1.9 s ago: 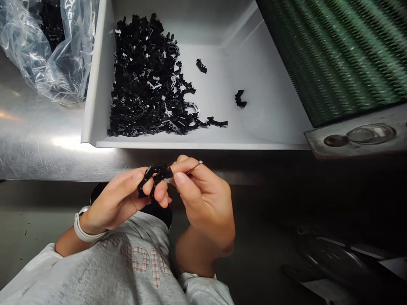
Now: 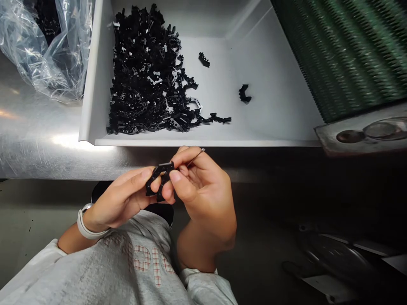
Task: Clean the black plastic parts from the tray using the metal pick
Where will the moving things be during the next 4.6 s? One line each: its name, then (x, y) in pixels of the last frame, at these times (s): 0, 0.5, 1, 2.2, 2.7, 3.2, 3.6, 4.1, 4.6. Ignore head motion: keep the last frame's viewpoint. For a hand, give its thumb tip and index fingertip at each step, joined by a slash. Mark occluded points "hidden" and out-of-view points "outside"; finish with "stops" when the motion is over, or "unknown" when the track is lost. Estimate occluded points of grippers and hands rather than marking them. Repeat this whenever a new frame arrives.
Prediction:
pair of curved black plastic parts: (160, 179) (154, 170) (148, 155) hidden hidden hidden hidden hidden hidden
left hand: (153, 167)/(149, 192) (145, 157)/(144, 184) (128, 146)/(133, 179) unknown
right hand: (163, 166)/(173, 170) (180, 154)/(171, 157) (174, 156)/(164, 158) unknown

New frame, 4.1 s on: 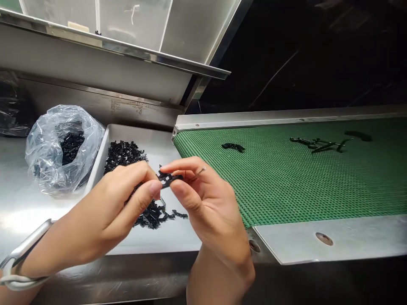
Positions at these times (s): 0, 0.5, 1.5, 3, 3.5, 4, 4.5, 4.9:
thin metal pick: (197, 174) (188, 162) (176, 159) (172, 157) (173, 156) (178, 156) stops
pair of curved black plastic parts: (167, 180) (157, 170) (149, 159) (155, 165) (153, 166) stops
left hand: (160, 181)/(155, 203) (150, 167)/(152, 190) (141, 149)/(152, 173) (152, 176)/(147, 188) (158, 167)/(154, 185) (154, 163)/(152, 177) (155, 164)/(158, 179) (158, 165)/(158, 179)
right hand: (167, 179)/(161, 172) (170, 157)/(152, 164) (147, 168)/(154, 159) (152, 156)/(144, 162) (156, 153)/(146, 160) (157, 158)/(154, 156) stops

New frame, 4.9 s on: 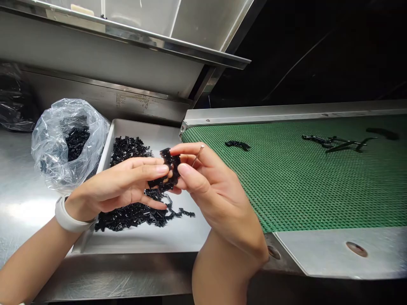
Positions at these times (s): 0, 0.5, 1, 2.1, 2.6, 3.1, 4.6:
thin metal pick: (197, 156) (200, 157) (197, 158) (190, 158) (205, 156) (205, 158) (200, 159)
pair of curved black plastic parts: (167, 170) (168, 171) (166, 172) (167, 175) (166, 172) (166, 173) (160, 164)
left hand: (173, 166)/(174, 182) (171, 168)/(176, 178) (171, 167)/(173, 179) (186, 182)/(173, 183) (171, 164)/(172, 177) (169, 167)/(171, 183) (164, 156)/(168, 166)
right hand: (176, 161)/(168, 154) (176, 164)/(172, 156) (172, 165)/(169, 157) (165, 167)/(166, 167) (178, 156)/(172, 157) (178, 161)/(176, 168) (170, 166)/(171, 159)

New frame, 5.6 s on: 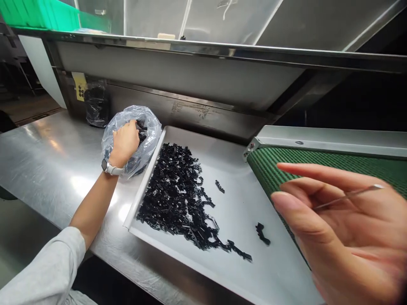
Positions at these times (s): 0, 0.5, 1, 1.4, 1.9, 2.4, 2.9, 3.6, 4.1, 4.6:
thin metal pick: (343, 197) hidden hidden hidden hidden hidden hidden outside outside outside
pair of curved black plastic parts: hidden hidden hidden hidden (189, 201) (171, 236) outside outside outside outside
left hand: (137, 132)/(136, 125) (149, 133)/(147, 132) (172, 212)/(191, 201) (162, 220)/(165, 222) (194, 213)/(187, 205) (172, 251)/(158, 225) outside outside (144, 263)/(142, 266) (161, 300)/outside

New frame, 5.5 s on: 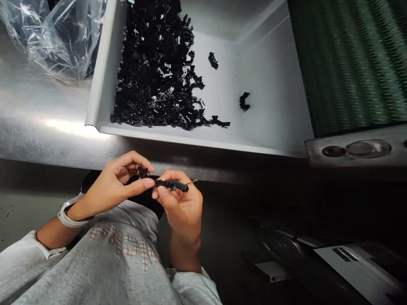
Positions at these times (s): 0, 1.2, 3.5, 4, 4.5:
thin metal pick: (188, 183) (185, 189) hidden (210, 228) (206, 229)
left hand: (159, 181)/(151, 177) (139, 175)/(138, 192) (150, 186)/(154, 209) stops
right hand: (156, 184)/(158, 182) (174, 177)/(167, 206) unknown

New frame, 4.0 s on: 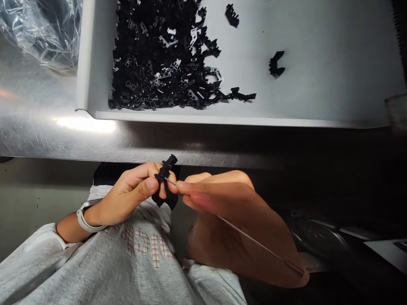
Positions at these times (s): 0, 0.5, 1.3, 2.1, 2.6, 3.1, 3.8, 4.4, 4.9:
thin metal pick: (232, 225) (227, 226) (222, 223) (246, 221) (261, 220) (242, 214) (227, 211) (221, 206) (216, 207)
pair of curved black plastic parts: (165, 173) (163, 172) (160, 176) (158, 173) (149, 171) (154, 174) stops
left hand: (155, 177)/(162, 198) (154, 178)/(161, 198) (151, 180)/(157, 203) (150, 176)/(156, 197) (138, 160)/(135, 194) (142, 164)/(137, 198) (145, 170)/(149, 200) (142, 171)/(149, 200) (139, 174)/(147, 202)
right hand: (166, 205)/(172, 196) (179, 191)/(185, 199) (176, 176)/(175, 196) unknown

